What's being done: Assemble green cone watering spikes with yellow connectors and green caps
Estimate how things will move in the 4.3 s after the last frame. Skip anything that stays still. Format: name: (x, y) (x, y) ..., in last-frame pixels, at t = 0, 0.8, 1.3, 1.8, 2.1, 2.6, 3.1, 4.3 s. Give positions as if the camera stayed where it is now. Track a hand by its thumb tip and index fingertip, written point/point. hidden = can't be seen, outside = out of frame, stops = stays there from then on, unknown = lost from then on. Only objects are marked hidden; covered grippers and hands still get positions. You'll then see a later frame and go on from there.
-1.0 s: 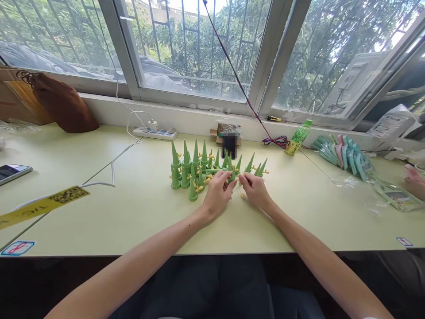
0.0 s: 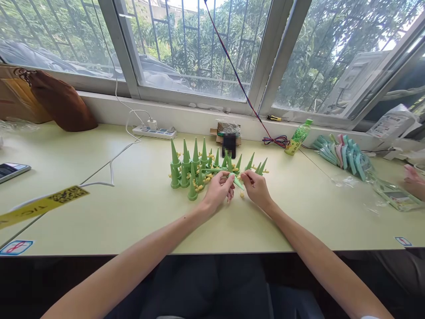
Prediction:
green cone watering spike: (237, 182) (235, 181) (236, 176) (234, 179) (236, 182) (233, 173) (236, 177) (237, 186)
left hand: (237, 175)/(233, 178) (236, 181)/(235, 178) (229, 169)/(230, 188) (232, 172)/(234, 190) (235, 175)/(236, 192) (241, 181)/(232, 189) (239, 183)/(239, 185) (241, 178)/(235, 176)

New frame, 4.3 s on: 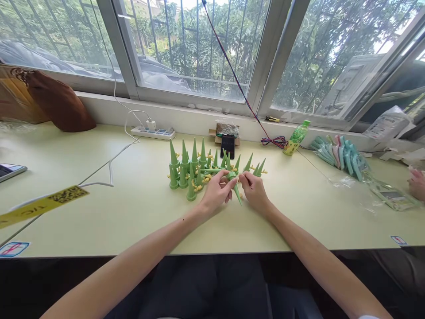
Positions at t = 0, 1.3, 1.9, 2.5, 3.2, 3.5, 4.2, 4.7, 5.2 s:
green cone watering spike: (236, 187) (233, 178) (236, 182) (233, 174) (234, 177) (236, 177) (237, 186) (237, 178) (236, 184)
left hand: (240, 179)/(233, 177) (229, 171)/(233, 193) (236, 175)/(234, 189) (241, 185)/(233, 189) (236, 182)/(237, 176) (235, 176)/(233, 176) (239, 181)/(233, 175) (235, 185)/(239, 184) (235, 183)/(238, 182)

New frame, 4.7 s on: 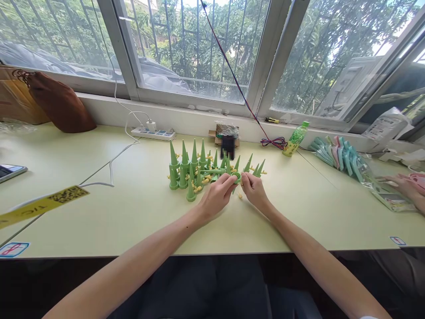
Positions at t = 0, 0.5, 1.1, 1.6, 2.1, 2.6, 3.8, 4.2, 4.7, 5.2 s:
green cone watering spike: (237, 179) (235, 184) (235, 187) (236, 188) (236, 179) (234, 185) (235, 179) (234, 185) (237, 190) (235, 190)

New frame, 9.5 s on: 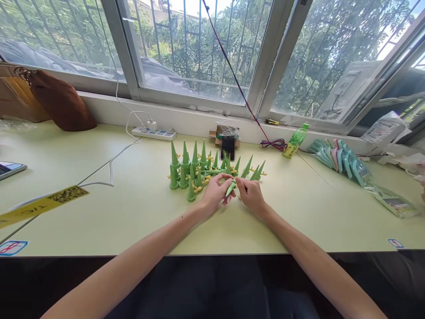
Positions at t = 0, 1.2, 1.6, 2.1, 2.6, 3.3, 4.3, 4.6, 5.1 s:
green cone watering spike: (231, 188) (231, 190) (231, 191) (231, 185) (228, 185) (228, 184) (224, 179) stops
small yellow cap: (240, 198) (240, 198) (240, 198) (240, 198) (240, 196) (237, 188) (235, 185) stops
left hand: (235, 179)/(234, 179) (236, 179)/(235, 177) (236, 178)/(236, 175) (237, 179)/(234, 175) (233, 183)/(232, 177) (231, 184)/(229, 179) (227, 180)/(226, 175) stops
right hand: (237, 179)/(240, 193) (238, 178)/(240, 193) (238, 178)/(241, 192) (241, 175)/(241, 189) (237, 185)/(242, 191) (234, 190)/(238, 192) (235, 184)/(237, 184) stops

